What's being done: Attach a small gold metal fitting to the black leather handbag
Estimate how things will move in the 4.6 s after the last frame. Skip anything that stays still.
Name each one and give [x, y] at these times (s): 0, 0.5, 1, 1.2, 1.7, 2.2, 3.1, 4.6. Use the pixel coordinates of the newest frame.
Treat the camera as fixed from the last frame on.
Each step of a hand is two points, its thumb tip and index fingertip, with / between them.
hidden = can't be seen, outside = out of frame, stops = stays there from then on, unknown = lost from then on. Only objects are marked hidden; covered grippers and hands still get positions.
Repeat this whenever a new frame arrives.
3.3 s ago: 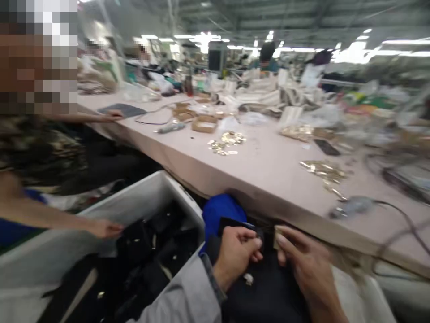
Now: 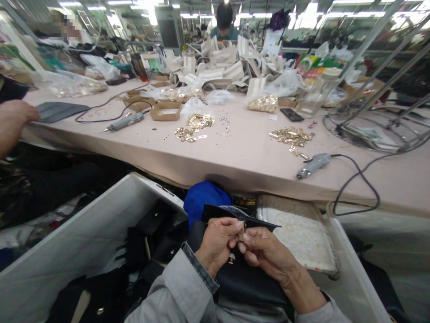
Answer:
small gold metal fitting: [243, 231] [242, 230] [244, 232] [245, 233] [242, 227] [245, 211] [244, 209] [243, 213]
left hand: [247, 223]/[242, 232] [247, 221]/[242, 229] [248, 222]/[243, 229] [250, 228]/[242, 233] [248, 223]/[237, 230] [244, 216]/[245, 212] [243, 210]/[248, 218] [245, 224]/[251, 219]
right hand: [244, 236]/[243, 248] [241, 234]/[243, 247] [241, 235]/[245, 251] [243, 237]/[248, 253] [250, 242]/[237, 236] [251, 210]/[249, 216] [245, 209]/[241, 210] [246, 211]/[246, 208]

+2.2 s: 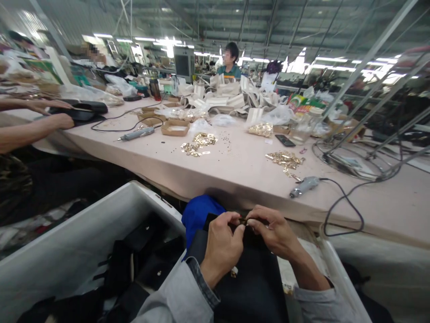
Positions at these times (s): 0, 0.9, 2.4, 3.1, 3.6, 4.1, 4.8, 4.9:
left hand: [243, 226]/[244, 223] [242, 221]/[246, 230] [243, 235]/[249, 231] [243, 232]/[248, 227] [242, 228]/[246, 225] unknown
right hand: [250, 221]/[248, 226] [244, 221]/[240, 222] [245, 222]/[245, 220] [245, 230]/[241, 218] [245, 229]/[243, 216] [246, 224]/[246, 224] [247, 228]/[246, 230] [247, 228]/[247, 231]

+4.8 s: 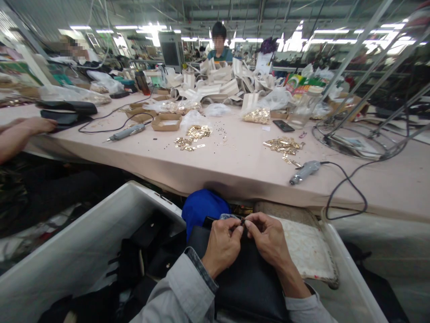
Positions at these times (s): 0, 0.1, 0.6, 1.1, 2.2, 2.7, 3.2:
small gold metal fitting: [243, 221] [243, 221] [244, 222] [242, 225] [244, 227] [243, 225] [244, 230]
right hand: [245, 220]/[245, 223] [245, 220]/[246, 223] [246, 223]/[244, 221] [245, 227]/[245, 224] stops

